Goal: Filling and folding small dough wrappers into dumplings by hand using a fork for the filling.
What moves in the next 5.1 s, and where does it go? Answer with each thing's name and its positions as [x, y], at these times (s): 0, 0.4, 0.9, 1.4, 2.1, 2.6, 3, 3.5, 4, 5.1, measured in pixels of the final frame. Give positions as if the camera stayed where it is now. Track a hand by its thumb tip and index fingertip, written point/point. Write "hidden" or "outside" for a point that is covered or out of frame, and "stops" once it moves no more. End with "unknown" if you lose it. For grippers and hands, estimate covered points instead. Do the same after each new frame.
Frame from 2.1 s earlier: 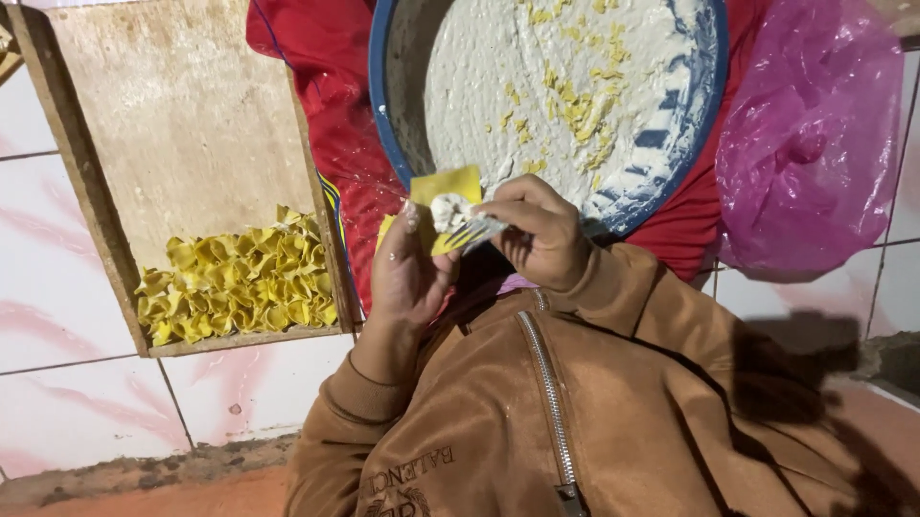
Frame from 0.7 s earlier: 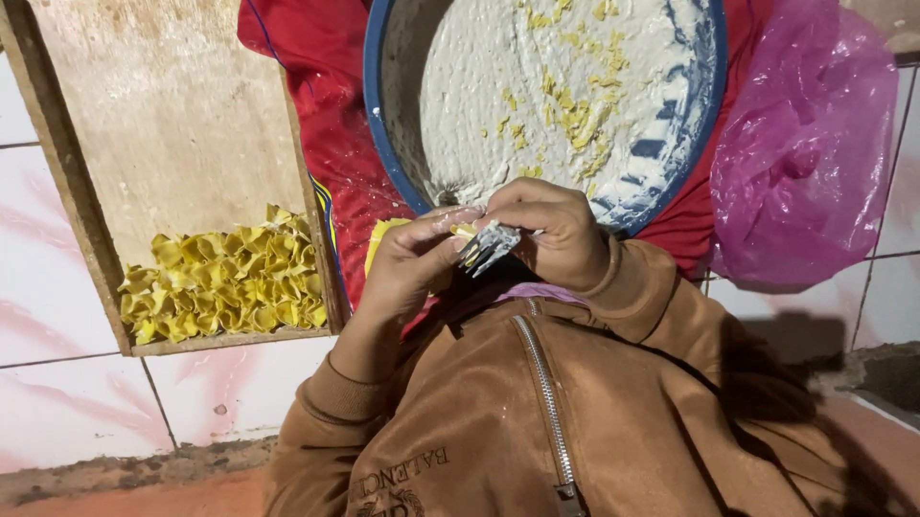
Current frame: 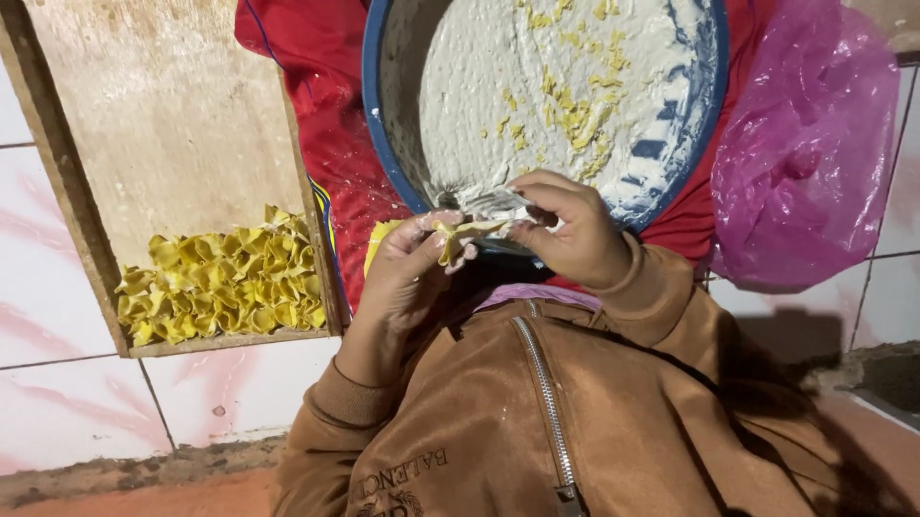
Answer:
metal fork: [506, 205] [508, 204] [492, 211] [501, 223] [510, 194] [520, 198] [541, 185] [541, 181] [500, 182] [479, 214]
yellow dough wrapper: [469, 234] [471, 226] [481, 225] [466, 227] [482, 215] [484, 244] [253, 212] stops
yellow dough wrapper: hidden hidden hidden hidden hidden [397, 254] [397, 254] [397, 254] [397, 254] [414, 206]
left hand: [449, 237]/[456, 219] [460, 235]/[456, 218] [470, 241]/[468, 220] [454, 235]/[446, 216] [475, 225]/[460, 207] [487, 253]/[490, 242] [264, 212]/[266, 214] [251, 212]/[241, 211] [411, 295]/[419, 282] [368, 199]/[399, 202]
right hand: [503, 218]/[505, 207] [500, 212]/[498, 218] [486, 223]/[490, 215] [482, 223]/[476, 207] [502, 207]/[498, 196] [501, 210]/[492, 201] [517, 194]/[510, 189] [527, 196]/[523, 183] [531, 196]/[511, 190] [502, 224]/[489, 214]

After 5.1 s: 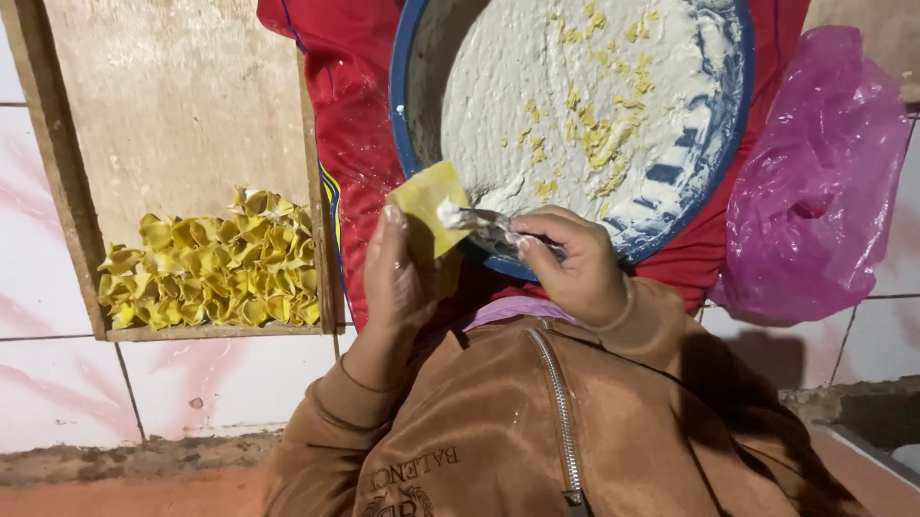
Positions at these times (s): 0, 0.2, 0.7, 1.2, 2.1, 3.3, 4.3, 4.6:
metal fork: [496, 224] [482, 218] [524, 235] [488, 247] [516, 239] [504, 222] [518, 212] [561, 194]
yellow dough wrapper: [433, 210] [448, 216] [447, 219] [465, 255] [467, 256] [466, 240] [449, 257] [204, 200]
left hand: [389, 199]/[420, 205] [408, 206]/[433, 191] [408, 213]/[428, 187] [451, 229]/[474, 264] [466, 245]/[469, 221] [454, 236]/[450, 220] [454, 264]/[451, 257] [215, 200]/[213, 211]
right hand: [518, 236]/[507, 225] [513, 225]/[499, 213] [513, 240]/[518, 217] [484, 244]/[481, 226] [502, 235]/[503, 216] [497, 251]/[505, 227] [495, 236]/[490, 212] [535, 220]/[533, 197]

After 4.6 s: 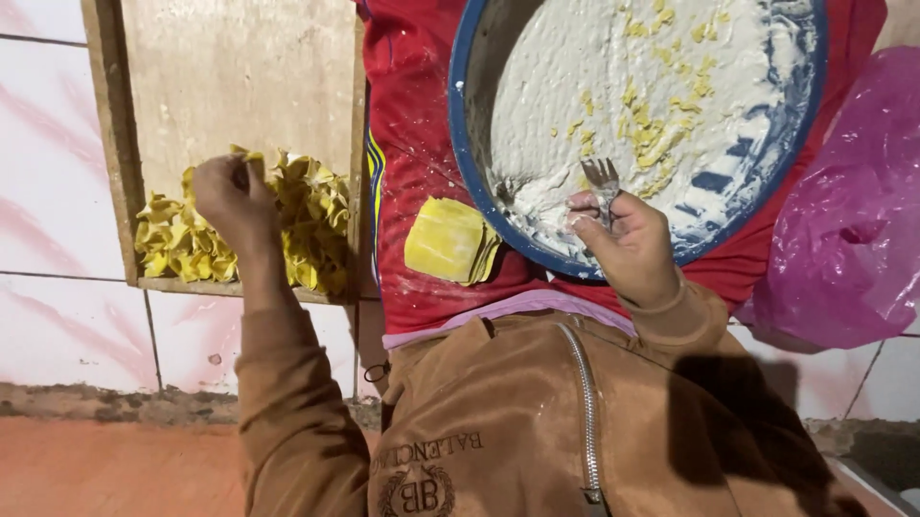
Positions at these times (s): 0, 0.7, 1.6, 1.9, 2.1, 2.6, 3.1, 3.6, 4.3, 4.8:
metal fork: [605, 191] [559, 186] [529, 199] [524, 212] [520, 213] [514, 203] [598, 215] [588, 228] stops
yellow dough wrapper: [247, 159] [271, 164] stops
yellow dough wrapper: [446, 238] [446, 238] [422, 223] [417, 218] [418, 214] [465, 196] [466, 278] [488, 282] [496, 281] [496, 281]
left hand: [255, 161]/[251, 173] [435, 259]/[434, 255] [375, 228]/[379, 221] [386, 223]/[388, 218] [380, 220]/[381, 224] [423, 187]/[431, 197] [449, 289]/[458, 282] [462, 271]/[445, 265] [467, 252]/[458, 247] [467, 256]/[460, 253]
right hand: [576, 215]/[576, 191] [585, 195]/[569, 184] [544, 210]/[533, 206] [541, 227]/[531, 220] [535, 228]/[526, 221] [536, 219]/[527, 205] [607, 230]/[603, 213] [598, 248]/[598, 235] [596, 243]/[596, 231] [593, 237]/[593, 225]

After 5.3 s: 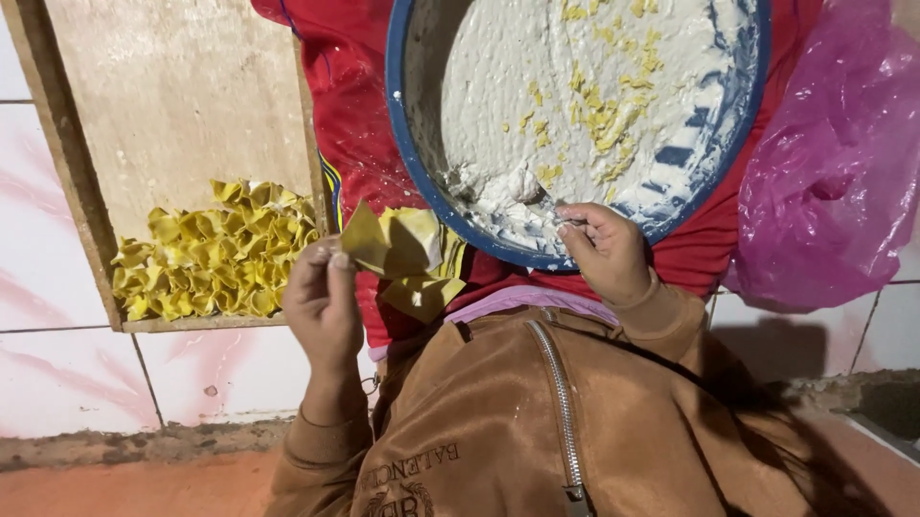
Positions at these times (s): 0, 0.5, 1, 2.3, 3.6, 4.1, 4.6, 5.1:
metal fork: [553, 208] [500, 226] [514, 227] [521, 226] [537, 220] [498, 241] [517, 232] [518, 229]
yellow dough wrapper: [381, 241] [441, 225] [446, 213] [371, 226] [420, 207] [460, 231] [465, 248] [469, 247]
left hand: [343, 253]/[350, 252] [430, 218]/[430, 208] [410, 206]/[431, 192] [324, 247]/[344, 254] [383, 203]/[410, 195] [462, 213]/[489, 255] [456, 240]/[478, 219] [469, 237]/[476, 224]
right hand: [563, 225]/[559, 212] [534, 236]/[520, 227] [555, 228]/[541, 220] [542, 235]/[539, 242] [546, 219]/[535, 196] [493, 228]/[495, 220] [495, 233]/[506, 228] [495, 235]/[499, 219]

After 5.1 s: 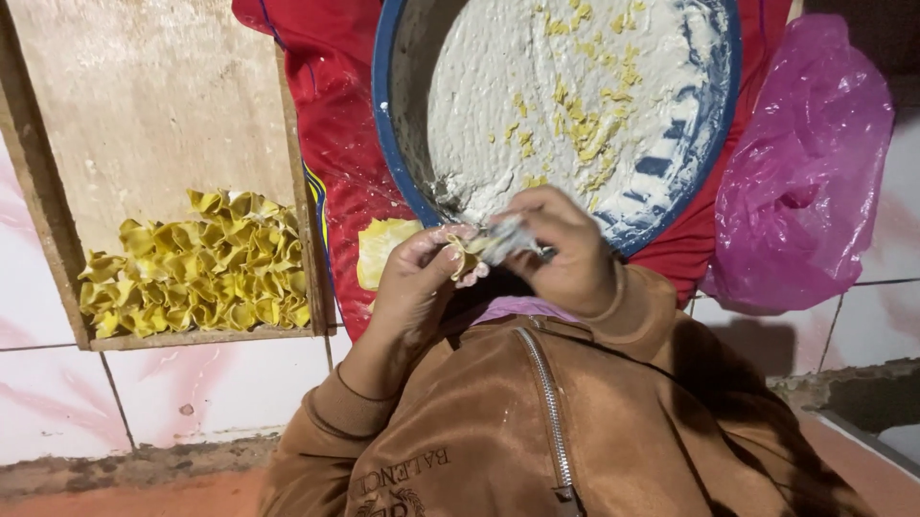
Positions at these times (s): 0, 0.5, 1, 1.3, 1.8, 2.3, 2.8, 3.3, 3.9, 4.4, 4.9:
metal fork: [510, 237] [531, 219] [483, 226] [554, 215] [576, 219] [539, 206] [547, 222] [513, 224] [491, 223] [483, 250] [491, 260]
yellow dough wrapper: [466, 256] [485, 247] [477, 242] [370, 242] [161, 210] [175, 206] hidden hidden hidden hidden hidden
yellow dough wrapper: [387, 251] [387, 251] [387, 251] [387, 251] [387, 251] [387, 251] [401, 239] [395, 230] [414, 210] [453, 260] [464, 252]
left hand: [460, 245]/[466, 232] [470, 250]/[468, 235] [478, 252]/[474, 227] [391, 236]/[384, 223] [173, 206]/[165, 211] [394, 262]/[395, 261] [402, 270]/[400, 266] [370, 222]/[372, 243] [375, 207]/[395, 187] [430, 233]/[459, 251] [460, 249]/[466, 229]
right hand: [488, 243]/[491, 227] [509, 236]/[502, 231] [488, 225]/[486, 222] [530, 223]/[528, 206] [552, 226]/[548, 217] [572, 214]/[557, 209] [564, 233]/[559, 235] [532, 231]/[521, 221] [536, 231]/[525, 226] [477, 241]/[480, 230] [476, 259]/[481, 243]

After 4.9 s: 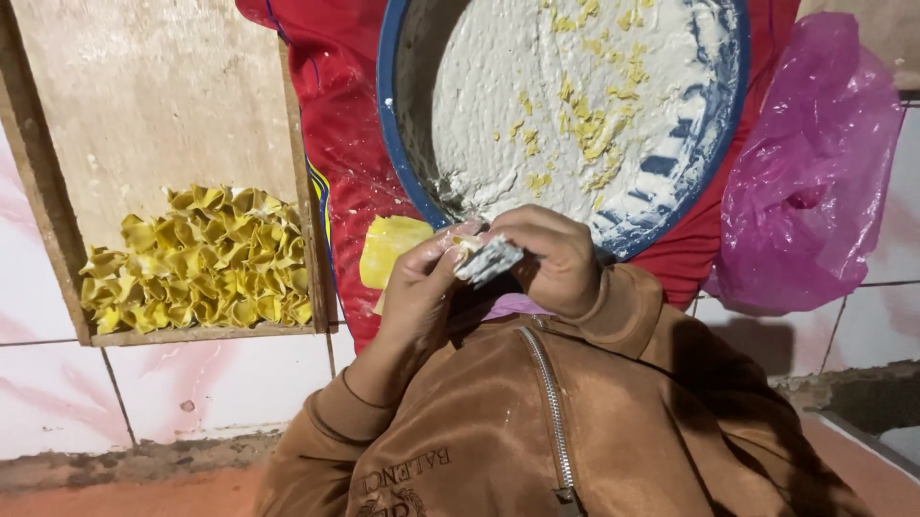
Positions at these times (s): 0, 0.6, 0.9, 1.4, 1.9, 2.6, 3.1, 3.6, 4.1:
metal fork: [493, 258] [536, 226] [507, 229] [517, 223] [566, 207] [538, 214] [536, 226] [492, 208] [451, 212]
yellow dough wrapper: [466, 250] [485, 249] [482, 240] [394, 233] [140, 197] [164, 201] stops
yellow dough wrapper: [392, 250] [392, 250] [392, 250] [392, 250] [392, 250] [392, 250] [392, 250] [402, 228] [331, 246]
left hand: [461, 246]/[467, 226] [473, 247]/[471, 231] [472, 245]/[466, 223] [395, 236]/[397, 220] [144, 202]/[136, 200] [429, 249]/[422, 252] [432, 255]/[424, 254] [411, 247]/[409, 247] [281, 247]/[295, 233]
right hand: [477, 257]/[483, 241] [519, 229]/[518, 237] [486, 243]/[497, 229] [491, 234]/[493, 214] [550, 218]/[545, 201] [569, 232]/[561, 234] [566, 230]/[560, 237] [488, 240]/[497, 211] [451, 233]/[461, 215]

